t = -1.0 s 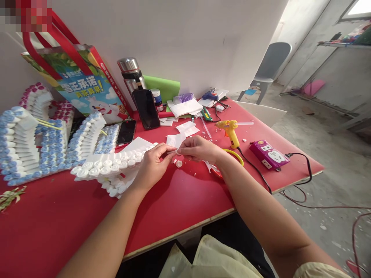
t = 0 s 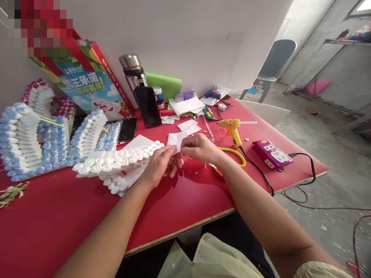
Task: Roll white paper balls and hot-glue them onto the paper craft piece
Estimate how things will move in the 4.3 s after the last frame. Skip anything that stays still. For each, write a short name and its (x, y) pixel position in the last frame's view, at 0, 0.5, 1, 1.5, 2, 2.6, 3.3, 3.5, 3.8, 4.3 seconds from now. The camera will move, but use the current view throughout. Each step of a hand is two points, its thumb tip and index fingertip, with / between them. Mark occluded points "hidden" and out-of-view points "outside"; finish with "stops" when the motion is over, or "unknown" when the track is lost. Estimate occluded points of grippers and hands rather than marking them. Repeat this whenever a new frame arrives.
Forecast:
white tissue paper strip: (180, 151) (179, 151) (177, 149) (174, 151) (195, 167) (191, 164) (192, 166) (192, 165) (193, 168) (191, 159)
left hand: (176, 146)/(179, 156) (179, 152)/(177, 160) (174, 147)/(176, 156) (173, 148)/(174, 155) (174, 149)/(173, 155) (173, 149)/(178, 143) (175, 146)/(177, 139) (174, 146)/(178, 141) (173, 147)/(177, 143) (171, 146)/(173, 142)
right hand: (184, 151)/(189, 156) (183, 152)/(189, 156) (181, 148)/(185, 155) (179, 149)/(179, 152) (175, 149)/(181, 151) (174, 145)/(179, 148) (177, 146)/(178, 145) (177, 146)/(177, 147) (178, 147)/(178, 149) (176, 136)/(177, 143)

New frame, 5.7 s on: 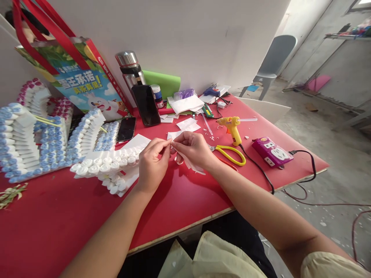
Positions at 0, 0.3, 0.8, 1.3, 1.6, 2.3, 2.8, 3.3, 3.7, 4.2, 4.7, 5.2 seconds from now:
white tissue paper strip: (189, 163) (190, 163) (190, 163) (172, 144) (174, 145) (174, 145) (190, 158) (190, 160) (187, 163) (192, 160) (173, 144) (188, 156)
right hand: (171, 143)/(176, 146) (173, 145)/(175, 148) (173, 144)/(176, 148) (175, 146)/(175, 148) (173, 145)/(178, 146) (177, 148)/(180, 149) (178, 133)/(177, 141) (170, 145)/(180, 146) (170, 143)/(176, 147) (174, 146)/(178, 147) (174, 146)/(179, 148) (178, 138)/(174, 142)

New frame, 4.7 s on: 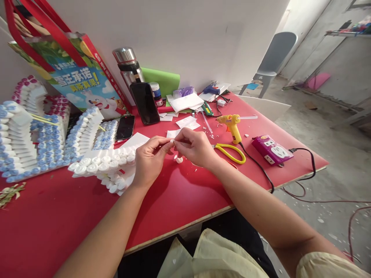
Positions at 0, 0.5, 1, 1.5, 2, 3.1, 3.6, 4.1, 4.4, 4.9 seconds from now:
white tissue paper strip: (173, 142) (188, 154) (189, 155) (172, 142) (173, 144) (187, 152) (188, 156) (172, 141) (171, 142) (183, 157)
right hand: (174, 144)/(179, 147) (178, 136)/(174, 140) (172, 142)/(179, 143) (176, 145)/(178, 148) (175, 145)/(178, 148) (175, 136)/(173, 145) (172, 143)/(175, 142) (174, 145)/(178, 149) (175, 148)/(177, 151) (172, 144)/(175, 146)

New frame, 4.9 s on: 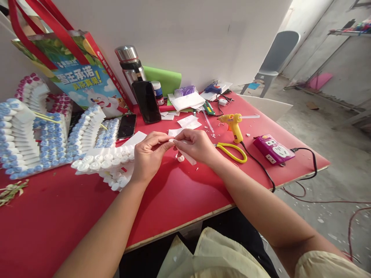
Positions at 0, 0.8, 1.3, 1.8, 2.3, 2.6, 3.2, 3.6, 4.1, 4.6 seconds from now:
white tissue paper strip: (185, 155) (184, 147) (185, 150) (172, 139) (171, 146) (172, 144) (177, 141) (182, 143) (174, 140) (183, 145)
left hand: (175, 144)/(175, 139) (171, 140)/(170, 138) (173, 141)/(172, 139) (175, 143)/(170, 140) (178, 152)/(169, 146) (177, 148)/(174, 142) (175, 144)/(174, 140) (172, 140)/(171, 138) (171, 140)/(171, 139) (173, 143)/(173, 139)
right hand: (174, 142)/(177, 144) (180, 128)/(175, 137) (174, 141)/(169, 140) (175, 142)/(178, 146) (174, 148)/(176, 149) (175, 146)/(176, 148) (177, 142)/(178, 144) (184, 121)/(181, 133) (177, 142)/(181, 144) (180, 130)/(169, 139)

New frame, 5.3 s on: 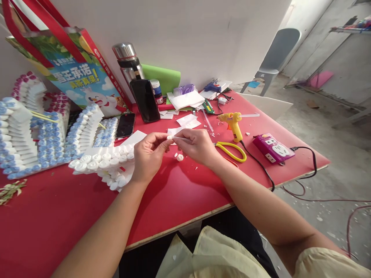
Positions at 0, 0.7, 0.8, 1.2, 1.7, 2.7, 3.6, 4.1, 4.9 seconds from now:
white tissue paper strip: (173, 137) (170, 140) (170, 140) (180, 146) (170, 139) (170, 143) (174, 140) (170, 142) (178, 142)
left hand: (173, 140)/(170, 137) (174, 142)/(173, 139) (174, 141)/(173, 137) (173, 141)/(172, 137) (172, 141)/(171, 136) (178, 147)/(171, 141) (175, 142)/(173, 137) (176, 146)/(171, 141) (174, 143)/(170, 138)
right hand: (174, 139)/(177, 147) (175, 142)/(174, 148) (174, 141)/(174, 147) (174, 130)/(172, 146) (173, 141)/(171, 148) (175, 144)/(174, 148) (176, 142)/(177, 146) (178, 144)/(174, 147) (174, 138)/(168, 139)

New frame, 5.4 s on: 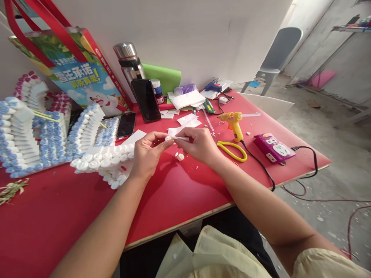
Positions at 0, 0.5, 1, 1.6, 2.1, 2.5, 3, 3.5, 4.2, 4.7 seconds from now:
left hand: (174, 141)/(169, 137) (175, 147)/(171, 139) (178, 150)/(170, 143) (175, 142)/(176, 136) (175, 141)/(173, 136) (175, 140)/(174, 137) (176, 140)/(173, 136) (174, 139)/(172, 136) (177, 145)/(173, 139) (178, 147)/(175, 142)
right hand: (175, 140)/(179, 144) (177, 146)/(176, 149) (179, 145)/(173, 149) (173, 141)/(176, 145) (179, 127)/(175, 139) (176, 139)/(173, 142) (177, 139)/(181, 144) (174, 138)/(179, 144) (176, 143)/(176, 148) (175, 145)/(176, 152)

